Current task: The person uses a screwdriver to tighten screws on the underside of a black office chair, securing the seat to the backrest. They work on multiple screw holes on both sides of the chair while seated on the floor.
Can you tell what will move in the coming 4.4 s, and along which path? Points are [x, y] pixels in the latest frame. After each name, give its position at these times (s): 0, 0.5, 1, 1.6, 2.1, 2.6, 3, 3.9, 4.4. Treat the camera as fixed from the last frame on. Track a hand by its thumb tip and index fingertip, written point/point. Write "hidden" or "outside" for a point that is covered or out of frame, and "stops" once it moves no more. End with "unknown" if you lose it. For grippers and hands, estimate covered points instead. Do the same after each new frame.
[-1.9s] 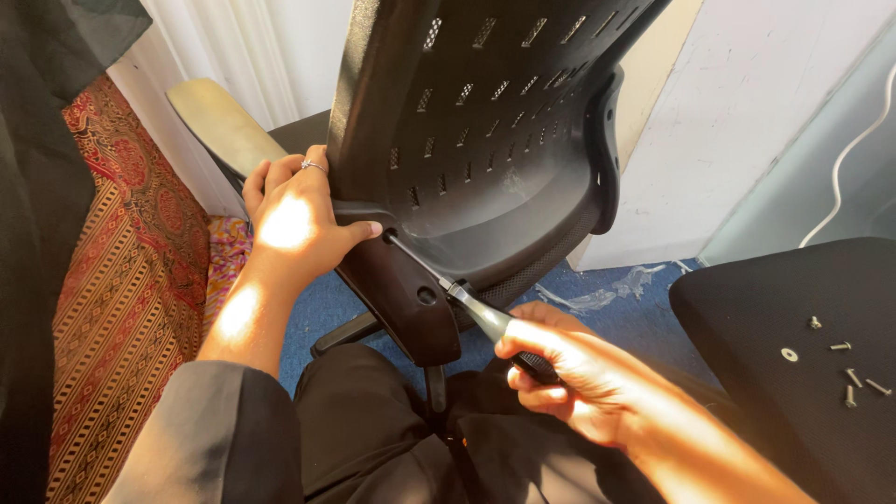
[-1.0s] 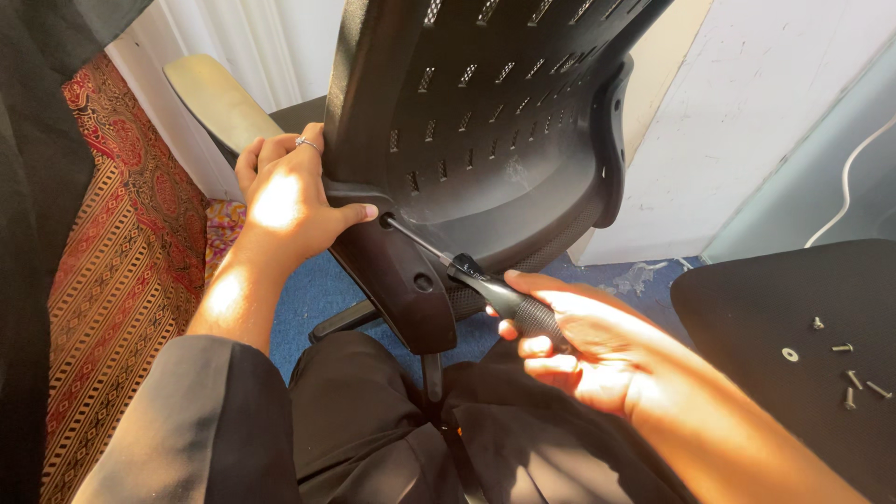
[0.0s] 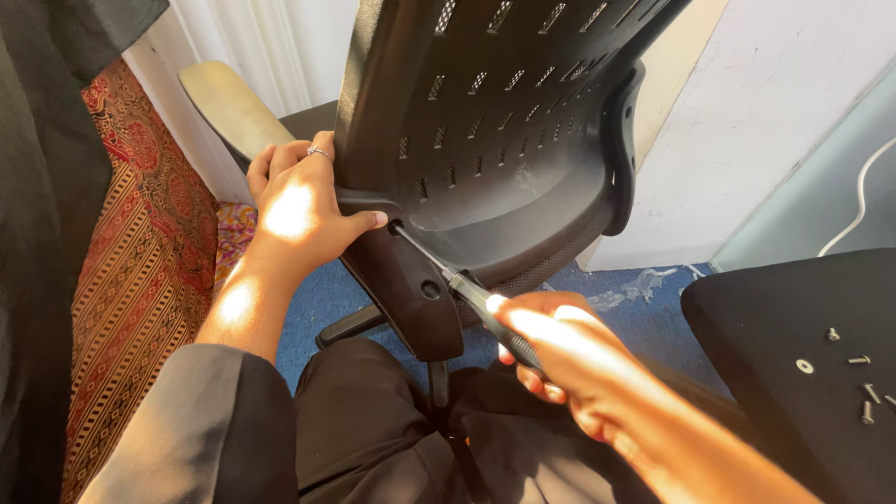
black-handled screwdriver: [476, 298] [481, 299] [472, 286] [479, 291] [471, 283] [483, 294] [485, 291] [476, 280] [478, 302]
right hand: [498, 302]/[493, 337] [504, 327]/[511, 336] [500, 297]/[511, 315] [501, 305]/[501, 323] [487, 302]/[501, 305] [501, 285]/[489, 315] [506, 308]/[511, 309] [493, 296]/[503, 293] [502, 294]/[496, 325]

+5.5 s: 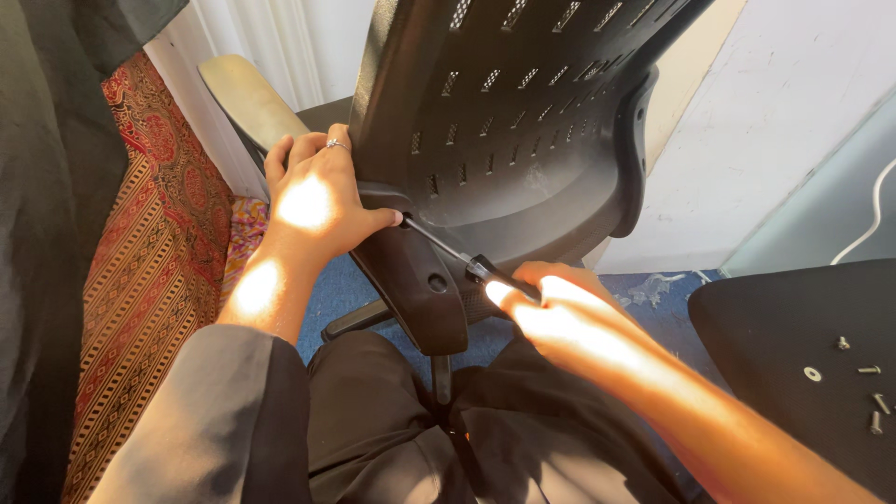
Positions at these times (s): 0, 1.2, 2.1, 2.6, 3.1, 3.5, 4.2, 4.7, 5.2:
black-handled screwdriver: [484, 272] [609, 299] [871, 350] [850, 357] [853, 319] [769, 215] [502, 240] [478, 237] [465, 238]
silver screw: [881, 402] [881, 402] hidden hidden hidden hidden [478, 286] [437, 277] [437, 275]
left hand: [396, 223]/[344, 137] [471, 233]/[462, 217] [596, 292]/[592, 290] [575, 301]/[569, 299] [547, 304]/[541, 302] [489, 291]/[479, 283] [392, 267]/[370, 254] [397, 267]/[372, 256] [429, 288]/[425, 279]
right hand: [485, 283]/[520, 293] [606, 313]/[615, 335] [839, 376]/[853, 385] [832, 387]/[860, 387] [843, 355]/[866, 351] [748, 261]/[763, 253] [481, 276]/[490, 266] [442, 274]/[458, 266] [434, 285]/[450, 277]

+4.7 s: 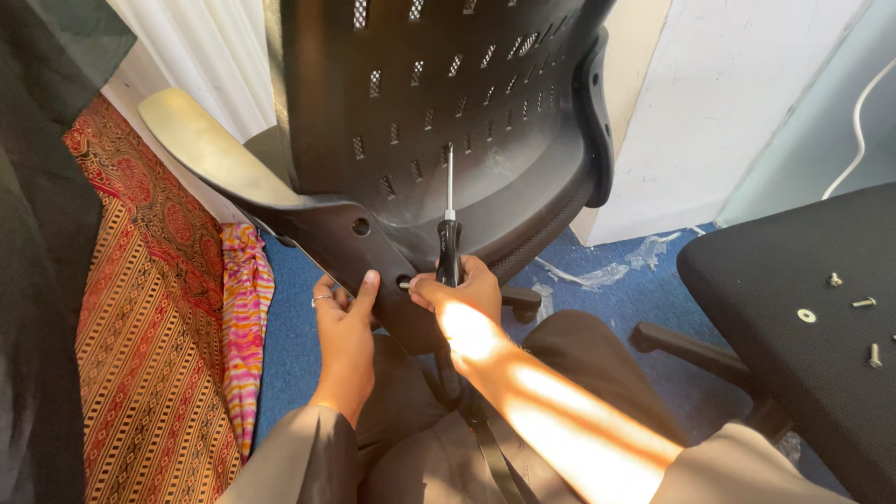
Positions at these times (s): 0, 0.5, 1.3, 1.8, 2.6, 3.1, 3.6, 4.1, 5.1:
black-handled screwdriver: [449, 235] [436, 238] [443, 227] [442, 229] [439, 237] [506, 279] [483, 312] [482, 314] [468, 316]
left hand: [372, 277]/[348, 268] [404, 295]/[398, 286] [400, 286]/[397, 283] [395, 288]/[393, 288] [393, 278]/[314, 238] [389, 276]/[300, 240] [378, 283]/[323, 265] [391, 284]/[332, 267] [373, 279]/[367, 267]
right hand: [417, 278]/[434, 267] [411, 290]/[427, 279] [421, 278]/[429, 260] [424, 280]/[433, 259] [431, 287]/[437, 268] [525, 311]/[530, 314] [511, 341]/[517, 324] [508, 343]/[512, 314] [495, 345]/[513, 320]

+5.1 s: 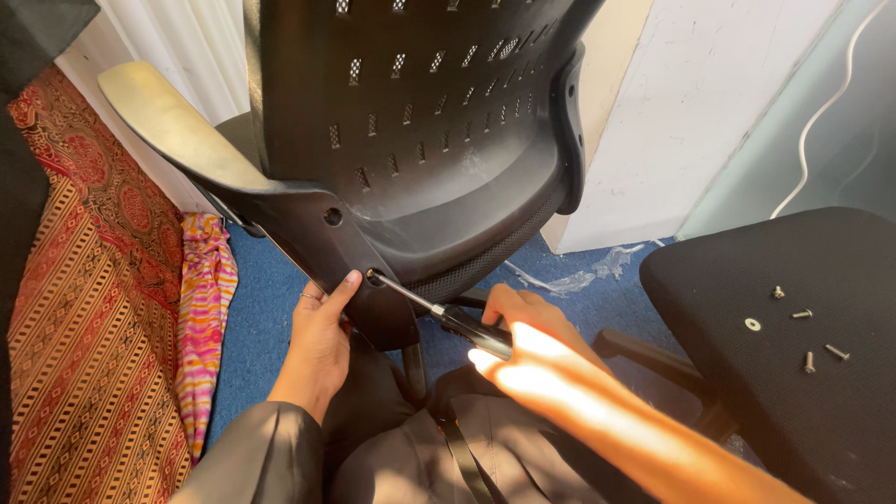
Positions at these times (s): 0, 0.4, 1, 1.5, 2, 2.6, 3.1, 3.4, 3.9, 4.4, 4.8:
black-handled screwdriver: [451, 318] [457, 335] [452, 329] [453, 317] [504, 335] [512, 341] [521, 329] [514, 329] [521, 329] [522, 333] [515, 336]
black office chair with perforated backrest: [414, 155] [414, 157] [410, 157] [412, 158] [426, 175] stops
left hand: [355, 277]/[350, 265] [357, 275]/[350, 263] [373, 288]/[350, 260] [379, 289]/[358, 265] [421, 303]/[386, 271] [426, 297]/[395, 272] [424, 297]/[404, 278] stops
right hand: [476, 348]/[495, 324] [461, 345]/[466, 365] [472, 359]/[478, 356] [471, 344]/[492, 340] [512, 345]/[530, 380] [543, 390]/[543, 382] [539, 364]/[552, 328] [536, 365]/[544, 359] [541, 327]/[544, 366] [563, 379]/[560, 361] [543, 380]/[553, 335]

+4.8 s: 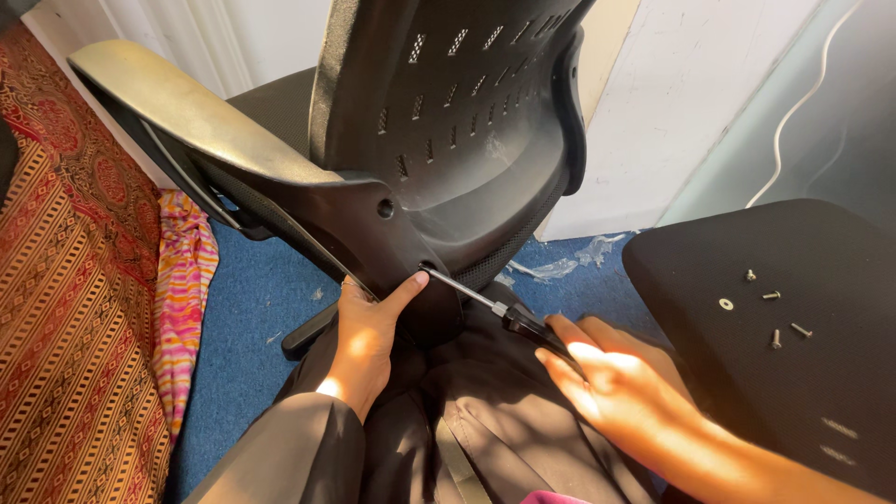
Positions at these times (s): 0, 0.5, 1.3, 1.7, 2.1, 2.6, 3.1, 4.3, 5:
left hand: [423, 277]/[399, 258] [422, 278]/[400, 256] [430, 288]/[383, 245] [391, 289]/[389, 274] [352, 273]/[380, 278] [354, 276]/[375, 271] [410, 288]/[383, 266] [400, 271]/[393, 253] [400, 272]/[396, 255]
right hand: [544, 361]/[552, 318] [554, 322]/[546, 357] [559, 324]/[561, 299] [581, 371]/[565, 315] [557, 356]/[557, 310] [558, 354]/[562, 340] [560, 337]/[570, 350] [534, 319]/[568, 355] [540, 353]/[536, 330]

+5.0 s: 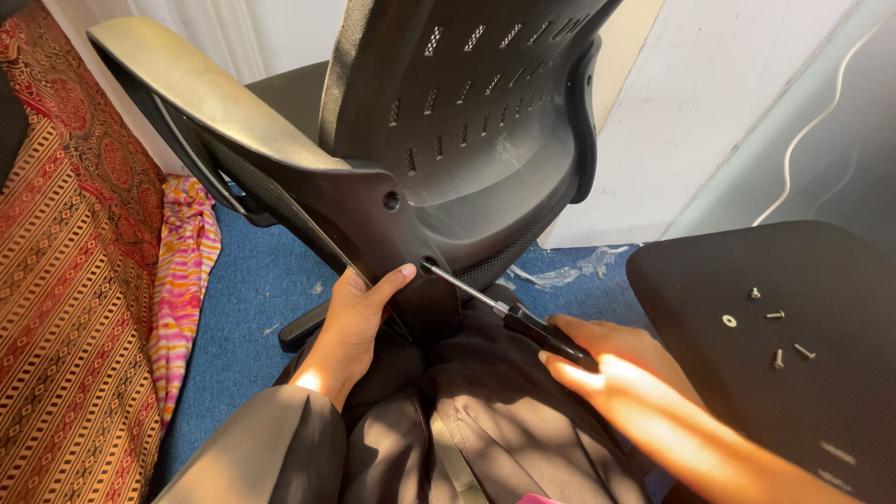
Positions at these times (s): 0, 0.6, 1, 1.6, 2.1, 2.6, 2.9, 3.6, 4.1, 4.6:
right hand: [546, 360]/[543, 336] [536, 343]/[571, 358] [545, 316]/[545, 355] [549, 356]/[551, 350] [544, 369]/[545, 340] [538, 330]/[540, 364] [547, 339]/[535, 368] [538, 339]/[553, 316] [544, 315]/[546, 359] [535, 357]/[553, 360]

